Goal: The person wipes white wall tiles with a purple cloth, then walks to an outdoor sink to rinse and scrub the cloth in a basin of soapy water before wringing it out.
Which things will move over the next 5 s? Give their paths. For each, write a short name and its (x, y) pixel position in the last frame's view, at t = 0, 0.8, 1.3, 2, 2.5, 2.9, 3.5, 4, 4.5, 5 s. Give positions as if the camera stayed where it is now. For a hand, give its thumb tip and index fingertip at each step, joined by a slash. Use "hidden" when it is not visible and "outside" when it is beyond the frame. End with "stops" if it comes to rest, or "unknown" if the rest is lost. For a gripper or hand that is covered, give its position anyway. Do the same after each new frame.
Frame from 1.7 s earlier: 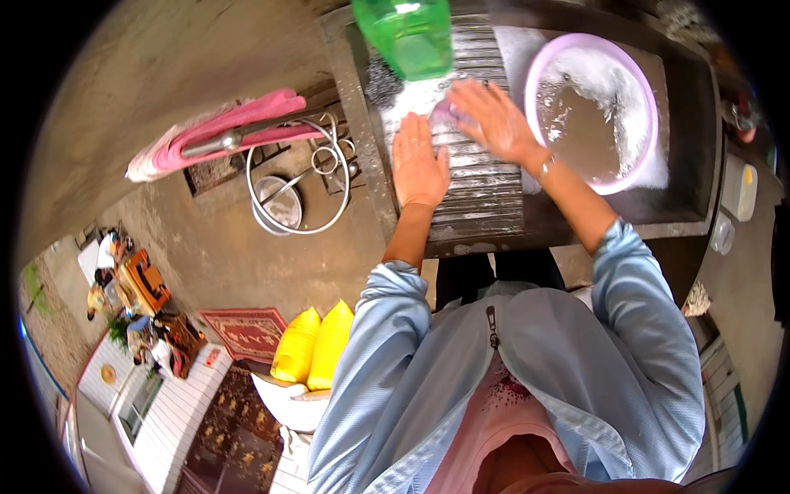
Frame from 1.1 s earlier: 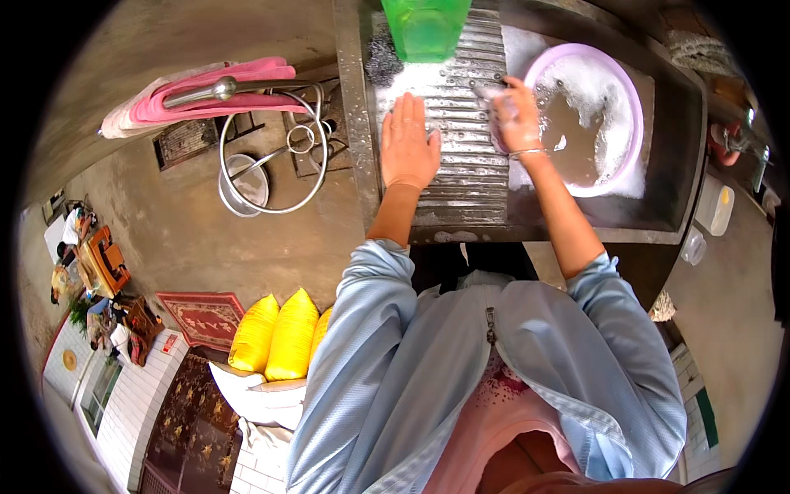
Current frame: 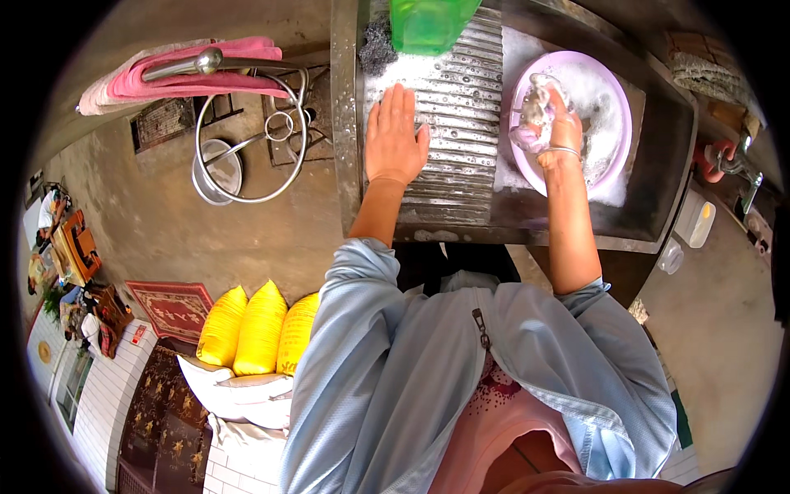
purple cloth: (533, 114) (608, 123) (562, 81) (484, 89) (487, 87) (480, 109) (530, 157) (519, 140) (494, 130) (575, 111)
left hand: (425, 121)/(411, 87) (426, 121)/(410, 87) (426, 120)/(411, 88) (426, 120)/(420, 90) (498, 88)/(489, 51) (489, 105)/(482, 93) (527, 126)/(529, 127) (519, 165)/(506, 136) (502, 126)/(492, 131) (488, 108)/(478, 121)
right hand: (548, 87)/(544, 88) (662, 90)/(616, 82) (665, 66)/(597, 14) (573, 135)/(570, 128) (487, 123)/(517, 91) (472, 132)/(496, 102) (538, 122)/(513, 108) (522, 91)/(498, 101) (493, 81)/(478, 81) (605, 107)/(612, 100)

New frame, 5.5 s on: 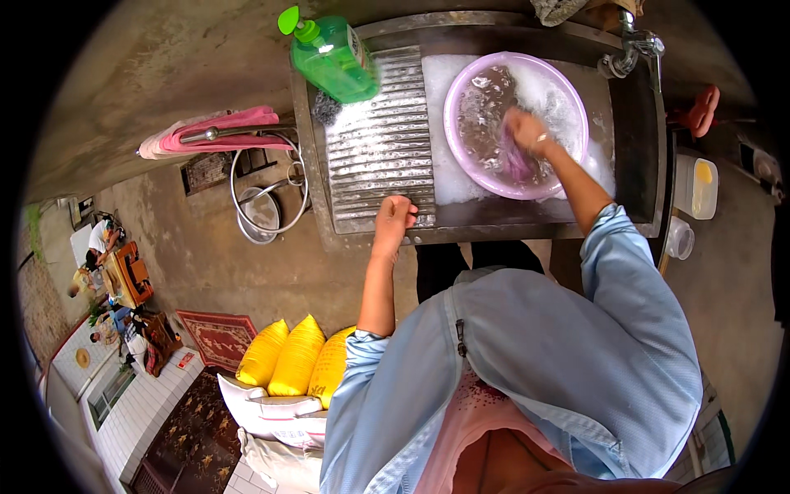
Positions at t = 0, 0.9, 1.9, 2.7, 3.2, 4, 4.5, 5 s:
purple cloth: (515, 154) (544, 162) (514, 153) (524, 166) (484, 163) (542, 105) (584, 89) (575, 85)
left hand: (404, 196)/(408, 199) (528, 176)/(524, 145) (506, 164)/(506, 142) (543, 172)/(544, 174) (486, 162)/(469, 148) (536, 82)/(534, 86) (566, 67)/(561, 57) (573, 65)/(565, 58)
right hand: (508, 120)/(509, 119) (564, 162)/(551, 155) (505, 166)/(500, 130) (523, 135)/(513, 128) (493, 163)/(484, 151) (640, 62)/(651, 70) (580, 82)/(578, 57) (583, 72)/(575, 64)

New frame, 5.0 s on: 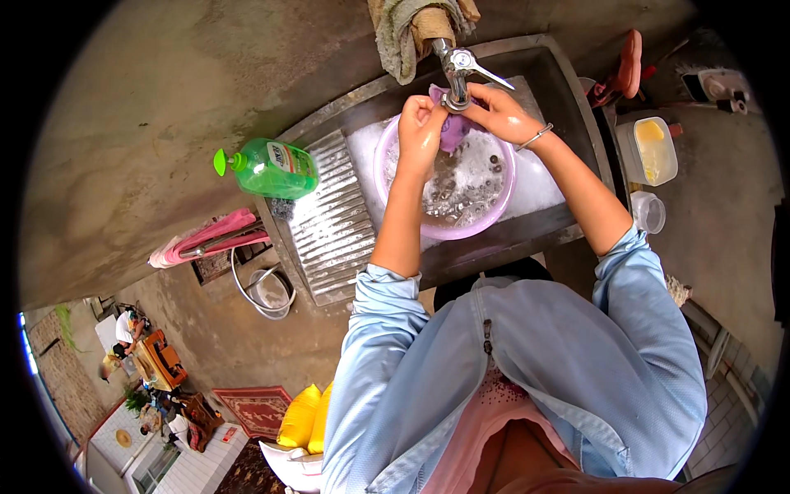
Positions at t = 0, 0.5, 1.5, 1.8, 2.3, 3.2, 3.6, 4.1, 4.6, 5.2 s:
purple cloth: (453, 123) (470, 126) (489, 135) (480, 119) (484, 122) (490, 113) (492, 110) (460, 160) (419, 208) (345, 344)
chrome faucet lever handle: (480, 70) (480, 70) (480, 70) (480, 70) (480, 70) (480, 70) (480, 70) (480, 61) (462, 82) (462, 82)
left hand: (449, 104)/(441, 99) (445, 107)/(447, 107) (486, 142)/(480, 123) (473, 140)/(463, 126) (493, 123)/(476, 114) (480, 131)/(473, 130) (471, 109)/(472, 108) (429, 147)/(442, 156) (430, 220)/(408, 205) (333, 320)/(383, 316)
right hand: (459, 106)/(453, 100) (476, 117)/(469, 100) (484, 136)/(475, 113) (491, 104)/(473, 100) (477, 104)/(459, 104) (483, 120)/(468, 121) (483, 103)/(478, 108) (494, 74)/(490, 57) (428, 218)/(402, 189) (337, 343)/(313, 354)

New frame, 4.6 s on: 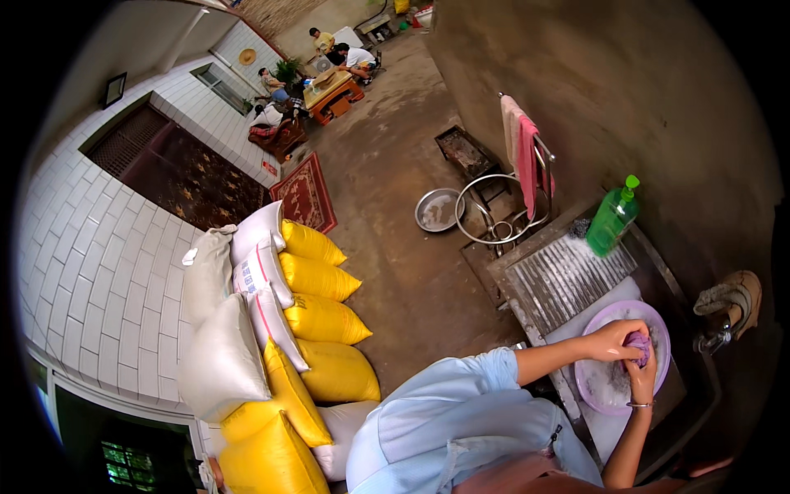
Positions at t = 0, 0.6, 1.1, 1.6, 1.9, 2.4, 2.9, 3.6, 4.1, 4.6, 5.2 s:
purple cloth: (637, 345) (546, 311) (562, 316) (594, 323) (595, 340) (549, 317) (365, 293) (322, 239) (304, 177) (291, 158) (288, 148)
left hand: (638, 354)/(644, 336) (558, 297)/(581, 339) (564, 330)/(564, 341) (589, 316)/(590, 302) (589, 332)/(590, 326) (541, 307)/(542, 295) (357, 281)/(368, 289) (317, 238)/(323, 242) (293, 179)/(297, 181) (282, 157)/(285, 156) (283, 153)/(290, 153)
right hand: (627, 353)/(639, 329) (559, 305)/(555, 286) (573, 289)/(576, 290) (591, 329)/(589, 325) (585, 355)/(596, 348) (554, 300)/(552, 300) (443, 254)/(441, 255) (400, 195)/(399, 196) (313, 182)/(316, 182) (295, 166)/(297, 165) (286, 142)/(288, 143)

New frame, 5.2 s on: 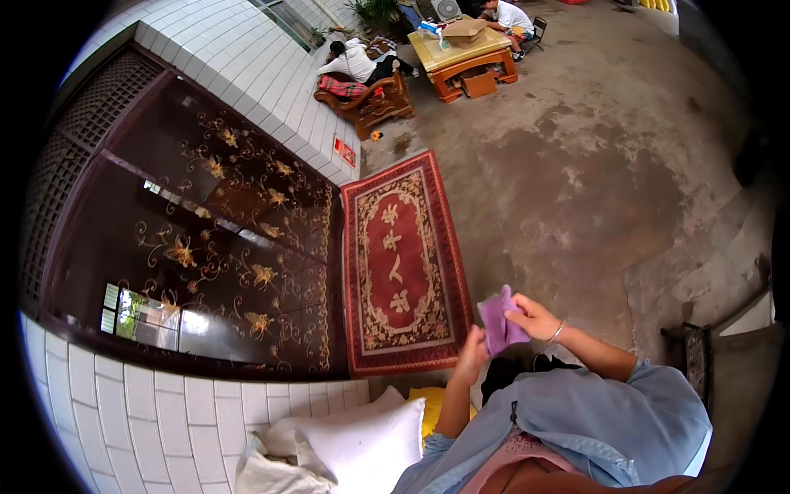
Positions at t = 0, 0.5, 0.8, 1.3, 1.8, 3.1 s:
purple cloth: (500, 321) (487, 234) (450, 194) (394, 160) (362, 136) (349, 108)
left hand: (478, 326)/(493, 324) (473, 256)/(471, 236) (432, 192)/(433, 186) (386, 151)/(391, 152) (363, 125)/(364, 123) (331, 123)/(334, 124)
right hand: (506, 311)/(508, 311) (495, 213)/(503, 206) (464, 201)/(466, 191) (424, 141)/(427, 141) (368, 134)/(364, 140) (355, 101)/(349, 105)

